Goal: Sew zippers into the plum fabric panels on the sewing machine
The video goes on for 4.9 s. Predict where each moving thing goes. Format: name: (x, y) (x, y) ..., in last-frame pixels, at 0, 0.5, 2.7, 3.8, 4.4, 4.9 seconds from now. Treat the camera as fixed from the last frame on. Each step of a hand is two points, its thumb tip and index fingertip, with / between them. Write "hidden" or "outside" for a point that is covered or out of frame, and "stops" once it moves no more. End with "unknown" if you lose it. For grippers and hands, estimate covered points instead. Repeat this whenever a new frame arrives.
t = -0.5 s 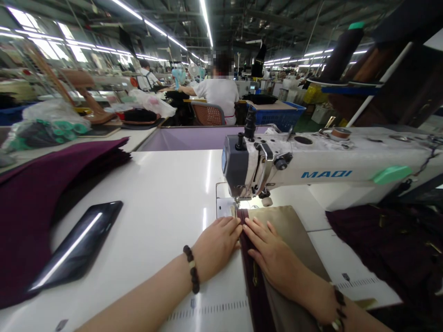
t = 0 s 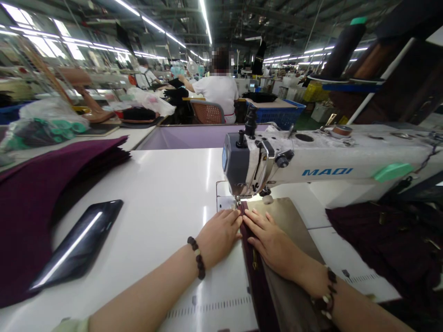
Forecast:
plum zipper with beige pocket lining: (270, 256) (275, 263) (270, 237) (275, 259) (279, 269) (279, 271)
plum fabric panel with pocket slit: hidden hidden outside (176, 239) (192, 219) (190, 216)
left hand: (242, 234)/(244, 221) (260, 306)/(260, 269) outside (217, 298)/(232, 262) (240, 241)/(247, 225) (238, 238)/(242, 226)
right hand: (252, 237)/(241, 218) (251, 236)/(243, 218) (249, 239)/(240, 216) (253, 238)/(241, 216) (263, 247)/(246, 213) (261, 247)/(243, 218)

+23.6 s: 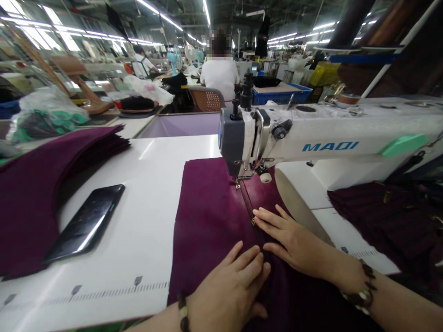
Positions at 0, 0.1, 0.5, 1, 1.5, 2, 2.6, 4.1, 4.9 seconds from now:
plum zipper with beige pocket lining: (252, 218) (251, 217) (250, 216) (248, 209) (245, 199) (242, 192) (241, 191) (241, 190) (241, 185)
plum fabric panel with pocket slit: (235, 240) (234, 239) (233, 236) (232, 227) (232, 218) (227, 208) (226, 204) (225, 200) (223, 189)
left hand: (271, 322)/(270, 268) (269, 318)/(269, 267) (263, 314)/(265, 267) (258, 288)/(262, 253) (248, 253)/(254, 231) (240, 232)/(248, 215) (238, 220)/(245, 207) (242, 224)/(247, 204) (240, 205)/(243, 192)
right hand: (265, 241)/(250, 222) (264, 242)/(250, 221) (262, 241)/(249, 220) (258, 229)/(247, 210) (250, 212)/(243, 195) (247, 199)/(241, 184) (246, 192)/(241, 190) (244, 190)/(243, 193) unknown

